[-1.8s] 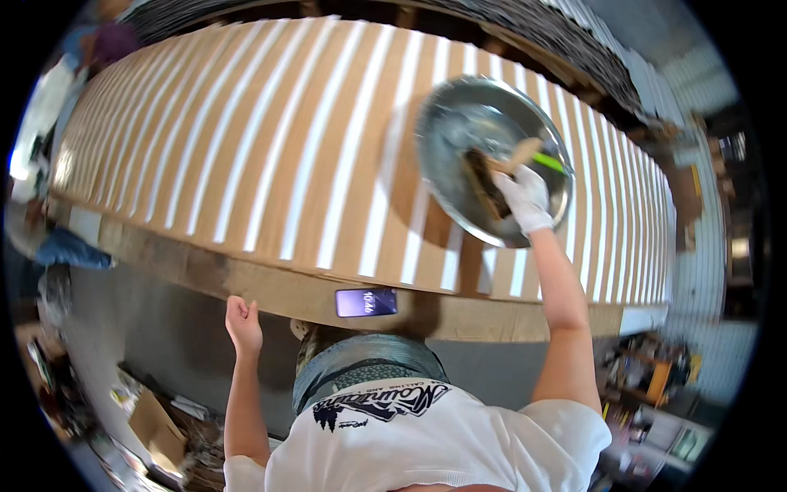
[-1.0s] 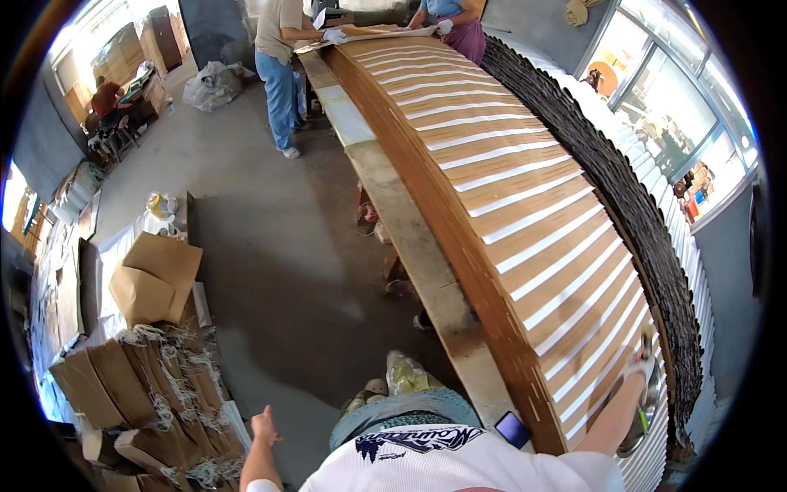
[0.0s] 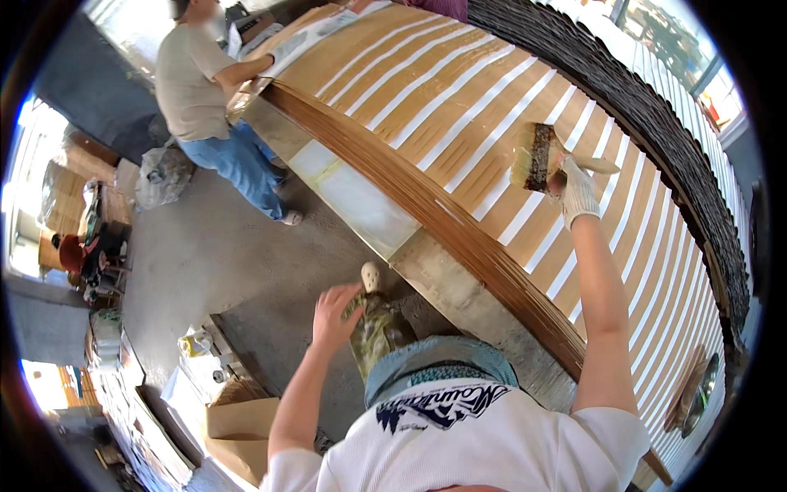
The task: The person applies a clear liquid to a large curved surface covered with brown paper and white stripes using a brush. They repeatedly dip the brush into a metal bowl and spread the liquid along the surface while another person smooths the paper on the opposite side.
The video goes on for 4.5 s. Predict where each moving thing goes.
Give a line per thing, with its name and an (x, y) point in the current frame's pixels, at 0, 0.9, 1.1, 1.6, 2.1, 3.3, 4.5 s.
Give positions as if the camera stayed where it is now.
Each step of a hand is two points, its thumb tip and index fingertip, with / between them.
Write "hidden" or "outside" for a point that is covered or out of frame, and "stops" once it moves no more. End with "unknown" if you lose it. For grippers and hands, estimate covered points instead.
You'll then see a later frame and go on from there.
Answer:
wide wooden-handled brush: (550, 160) (495, 66) (514, 47) (493, 46) (445, 89) (464, 125) (512, 82)
left hand: (362, 308)/(360, 286) (371, 181)/(394, 169) (369, 185)/(388, 173) (361, 178)/(386, 170) (366, 167)/(392, 143) (399, 152)/(365, 123) (393, 158)/(361, 125)
right hand: (562, 152)/(559, 158) (497, 74)/(508, 72) (514, 53)/(525, 49) (497, 48)/(503, 48) (445, 95)/(444, 85) (469, 133)/(472, 120) (518, 85)/(519, 75)

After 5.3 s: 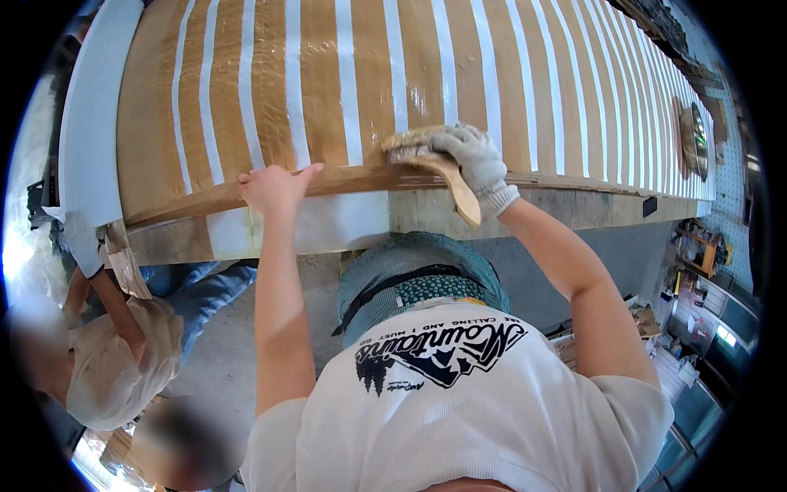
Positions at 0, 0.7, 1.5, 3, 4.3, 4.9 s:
wide wooden-handled brush: (429, 159) (413, 47) outside outside outside (403, 94)
left hand: (321, 169)/(280, 188) (320, 173)/(251, 177) (313, 188)/(271, 163) (337, 197)/(275, 200) (323, 201)/(265, 186) (318, 189)/(253, 189)
right hand: (445, 152)/(436, 139) (429, 52)/(448, 37) outside outside outside (425, 88)/(414, 74)

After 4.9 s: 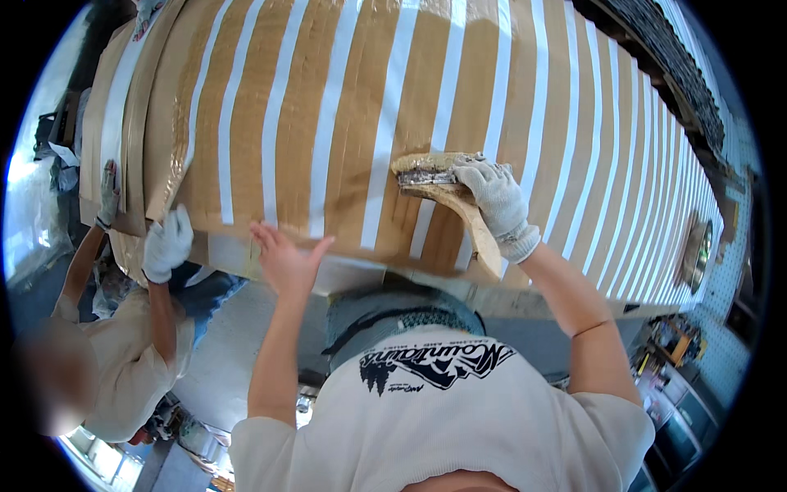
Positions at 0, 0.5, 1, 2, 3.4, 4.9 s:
wide wooden-handled brush: (440, 187) (433, 253) (348, 252) outside (512, 10) (543, 175)
left hand: (328, 242)/(263, 225) (307, 256)/(274, 226) (269, 232)/(257, 212) (307, 261)/(260, 233) (306, 250)/(262, 225) (278, 253)/(261, 218)
right hand: (464, 186)/(458, 169) (444, 258)/(441, 240) (361, 252)/(350, 239) outside outside/(513, 12) (540, 166)/(561, 166)

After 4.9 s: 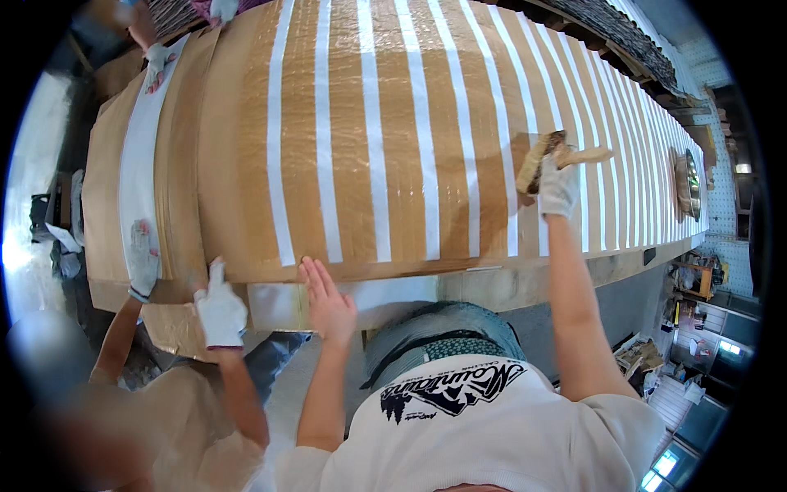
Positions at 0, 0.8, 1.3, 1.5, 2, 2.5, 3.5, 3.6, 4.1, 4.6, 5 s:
wide wooden-handled brush: (550, 160) (546, 190) (322, 194) (448, 206) (356, 191) (598, 224) (626, 359) (642, 347) (703, 261) (685, 190) (680, 188)
left hand: (338, 293)/(317, 259) (368, 297)/(357, 264) (306, 280)/(287, 256) (307, 285)/(288, 259) (306, 283)/(286, 255) (303, 281)/(285, 258) (617, 304)/(600, 306) (626, 298)/(612, 300) (645, 246)/(639, 251) (638, 282)/(636, 288) (602, 334)/(601, 336)
right hand: (546, 153)/(560, 149) (541, 184)/(555, 175) (321, 216)/(329, 184) (439, 213)/(458, 188) (361, 211)/(370, 185) (598, 225)/(602, 227) (633, 363)/(629, 359) (648, 351)/(645, 346) (708, 264)/(704, 259) (687, 192)/(685, 187) (685, 183)/(683, 183)

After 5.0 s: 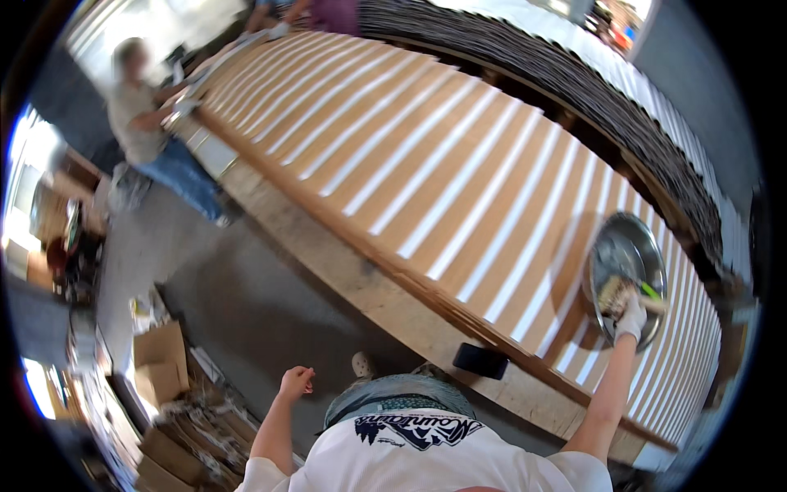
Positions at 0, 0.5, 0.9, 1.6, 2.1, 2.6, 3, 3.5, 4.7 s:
wide wooden-handled brush: (622, 299) (584, 197) (389, 109) (286, 92) (325, 69) (359, 44) (274, 106) (263, 115) (292, 129)
left hand: (311, 369)/(314, 376) (252, 369)/(255, 369) (220, 281)/(218, 273) (235, 158)/(241, 140) (234, 166)/(248, 149) (230, 173)/(243, 163) (234, 164)/(249, 148) (232, 148)/(237, 136) (254, 155)/(240, 147)
right hand: (636, 292)/(632, 292) (600, 201)/(592, 207) (398, 98)/(392, 106) (287, 90)/(297, 89) (326, 72)/(333, 66) (360, 47)/(369, 42) (280, 104)/(281, 102) (263, 116)/(269, 109) (291, 134)/(300, 127)

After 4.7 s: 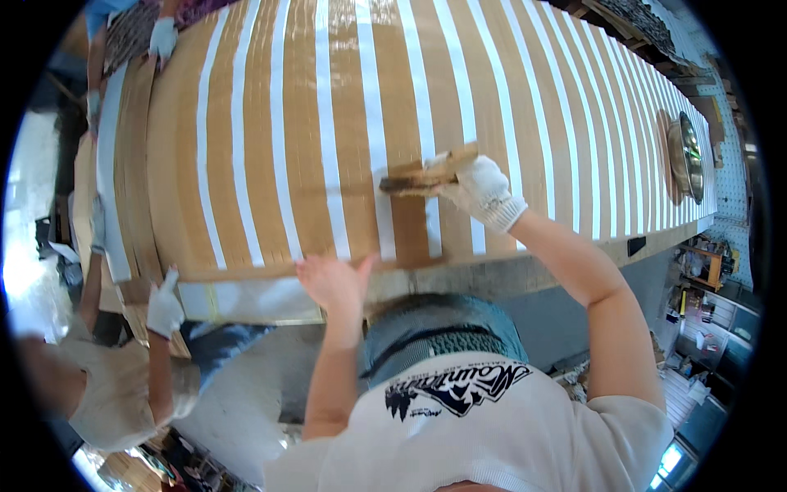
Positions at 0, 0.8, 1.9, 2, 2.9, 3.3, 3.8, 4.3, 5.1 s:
wide wooden-handled brush: (424, 180) hidden (471, 197) (471, 195) (438, 1) outside outside outside (284, 4)
left hand: (373, 257)/(318, 263) (373, 278)/(309, 277) (370, 253)/(298, 255) (370, 254)/(298, 255) (377, 283)/(306, 281) (378, 272)/(314, 272) (384, 280)/(319, 278) (385, 280)/(322, 277) (377, 272)/(318, 276)
right hand: (438, 189)/(440, 168) outside (474, 213)/(479, 208) (475, 211)/(479, 206) (445, 8)/outside outside outside outside outside

